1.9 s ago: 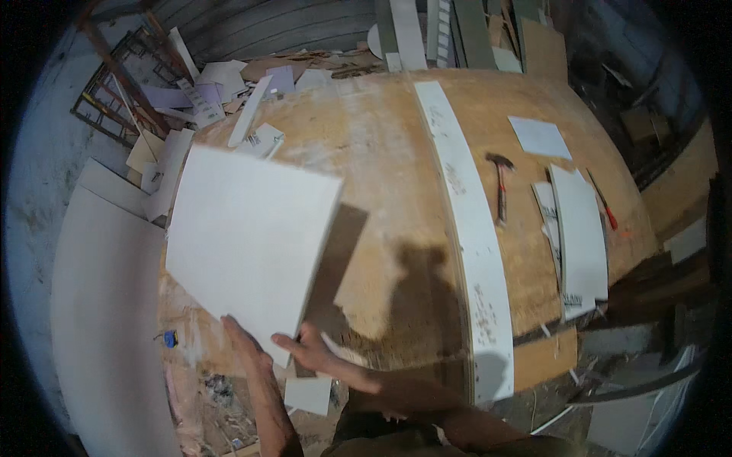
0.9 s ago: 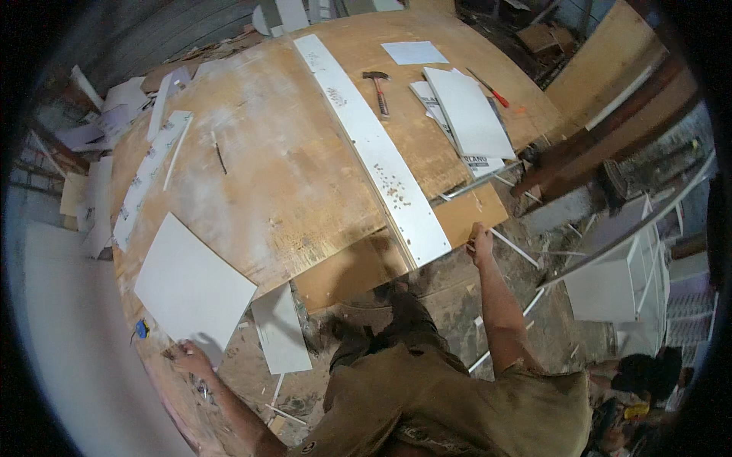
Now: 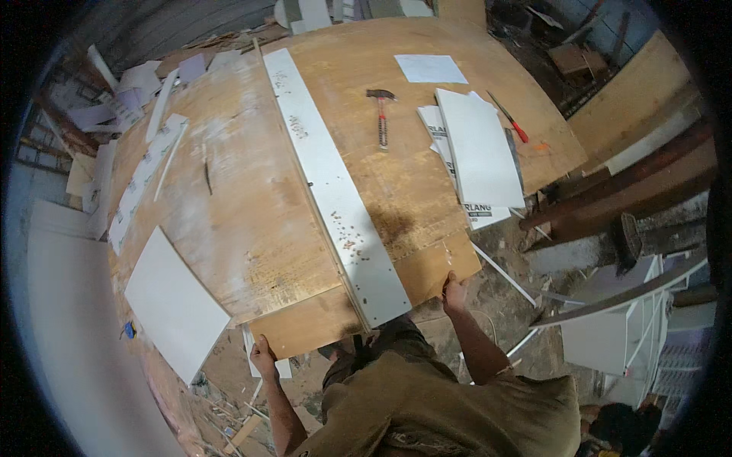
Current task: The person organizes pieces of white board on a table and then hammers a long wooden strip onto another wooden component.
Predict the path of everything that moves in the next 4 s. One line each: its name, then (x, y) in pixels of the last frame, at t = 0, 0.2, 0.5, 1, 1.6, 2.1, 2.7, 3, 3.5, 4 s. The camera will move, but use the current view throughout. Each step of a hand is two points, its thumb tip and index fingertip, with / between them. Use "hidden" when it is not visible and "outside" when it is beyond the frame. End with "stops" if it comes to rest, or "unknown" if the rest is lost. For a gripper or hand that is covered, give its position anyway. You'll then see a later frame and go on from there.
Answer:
white rectangular board: (479, 149) (479, 149) (479, 151) (438, 131) (243, 186) (247, 184) stops
long white and wooden T-shaped saw fence: (326, 183) (326, 186) (324, 172) (324, 172) (324, 172) (314, 162) (291, 149) (275, 148) (268, 133) (268, 133)
claw hammer with red and black handle: (382, 114) (382, 114) (382, 114) (382, 114) (382, 114) (382, 114) (382, 114) (382, 114) (380, 113) (389, 154)
left hand: (260, 338)/(268, 349) (261, 337)/(267, 348) (274, 318)/(264, 316) (413, 214)/(403, 199) (237, 244)/(242, 240) (255, 250)/(254, 262) (280, 238)/(262, 225) (277, 235)/(261, 222) (297, 182)/(280, 173) (294, 180)/(279, 171)
right hand: (455, 272)/(453, 271) (496, 259)/(497, 261) (516, 192)/(519, 193) (484, 182)/(480, 185) (280, 212)/(289, 210) (325, 161)/(334, 155) (332, 157)/(332, 154) (329, 156)/(333, 157) (377, 127)/(392, 120) (394, 165)/(394, 170)

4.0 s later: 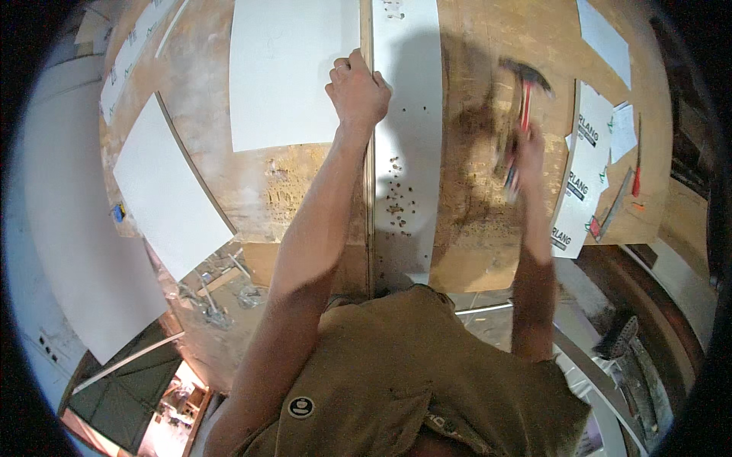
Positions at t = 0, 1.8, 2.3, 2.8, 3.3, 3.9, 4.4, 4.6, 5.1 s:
white rectangular board: (293, 66) (293, 66) (293, 66) (293, 66) (293, 66) (290, 47) (281, 15) (360, 30) (559, 180)
claw hammer with red and black handle: (523, 120) (454, 37) (440, 38) outside outside (498, 45) stops
left hand: (375, 78)/(355, 54) (374, 81)/(359, 57) (374, 82)/(359, 58) (375, 81)/(360, 58) (375, 81)/(358, 59) (272, 126)/(238, 124) (242, 115)/(230, 107) (283, 212)/(271, 181) (512, 212)/(498, 195)
right hand: (518, 133)/(513, 136) (461, 57)/(468, 60) (450, 58)/(459, 60) outside outside (373, 147)/(377, 118) (357, 155)/(374, 137) (430, 188)/(423, 167) (560, 244)/(554, 233)

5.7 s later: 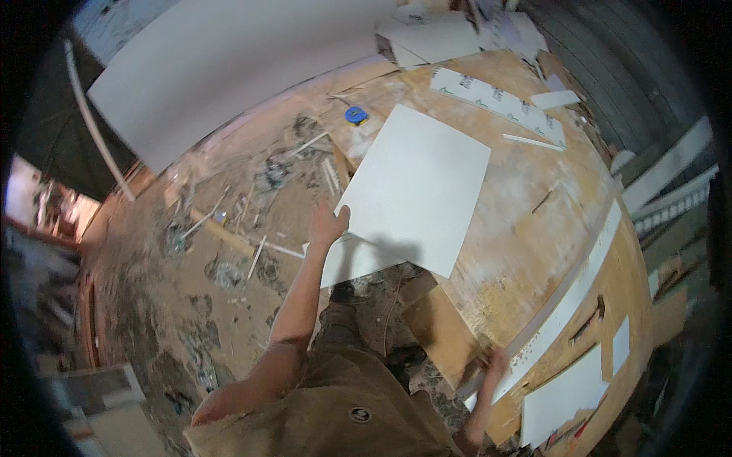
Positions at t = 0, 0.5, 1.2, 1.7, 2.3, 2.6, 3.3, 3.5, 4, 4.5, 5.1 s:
white rectangular board: (409, 197) (435, 243) (484, 294) (484, 296) (482, 295) (484, 292) (509, 264) (517, 252) (535, 225) (547, 205) (562, 197)
left hand: (348, 208)/(335, 202) (364, 240)/(356, 248) (406, 264)/(407, 256) (406, 250)/(413, 239) (447, 272)/(457, 249) (465, 296)/(482, 279) (522, 282)/(535, 269) (533, 270)/(542, 257) (558, 241)/(564, 228) (571, 225)/(572, 213) (582, 214)/(580, 211)
right hand: (498, 356)/(491, 350) (417, 321)/(410, 315) (452, 361)/(437, 356) (432, 361)/(431, 364) (418, 340)/(439, 325) (420, 342)/(438, 328) (463, 312)/(480, 302) (480, 299)/(497, 288) (521, 275)/(528, 261) (548, 247)/(549, 241) (567, 228)/(564, 221)

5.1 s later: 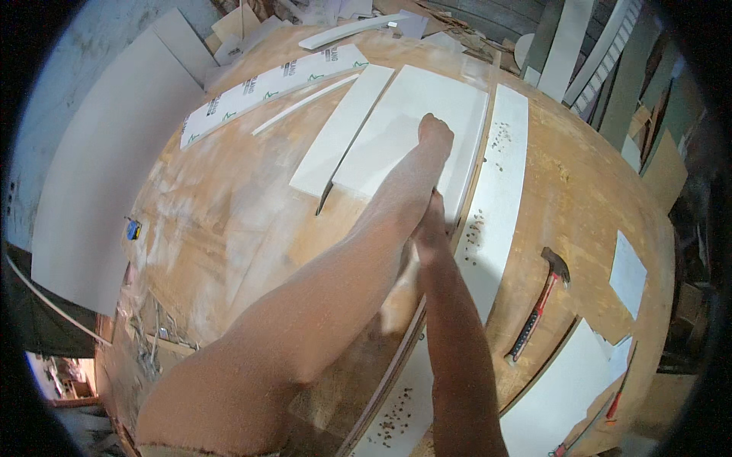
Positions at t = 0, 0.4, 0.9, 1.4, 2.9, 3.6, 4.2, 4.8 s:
white rectangular board: (417, 135) (439, 100) (448, 89) stops
white rectangular board: (555, 394) (555, 394) (555, 394) (555, 394) (522, 407) (189, 298) (180, 226) (194, 220)
left hand: (444, 143)/(441, 139) (373, 320)/(381, 303) (356, 335)/(357, 332) (339, 368)/(343, 363) (236, 323)/(243, 318) (140, 346)/(158, 345) (142, 244)/(145, 232) (338, 110)/(333, 95)
right hand: (417, 184)/(413, 173) (429, 145)/(433, 140) (426, 355)/(427, 342) outside outside (210, 414)/(220, 395) (189, 307)/(209, 313) (188, 296)/(212, 297)

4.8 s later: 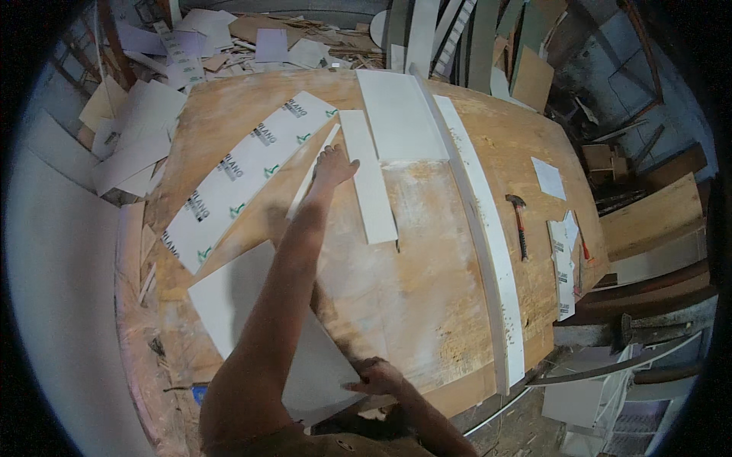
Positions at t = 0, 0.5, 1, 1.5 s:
white rectangular board: (274, 331) (291, 330) (290, 335) (309, 333)
plain white offcut strip: (368, 175) (325, 168) (292, 158) (292, 158)
long white board with printed logos: (244, 177) (242, 176) (227, 170) (227, 170)
left hand: (357, 165)/(337, 152) (342, 154)/(324, 133) (377, 138)/(364, 143) (390, 125)/(389, 126)
right hand: (348, 387)/(353, 372) (349, 384)/(353, 371) (352, 389)/(369, 388) (353, 384)/(366, 382)

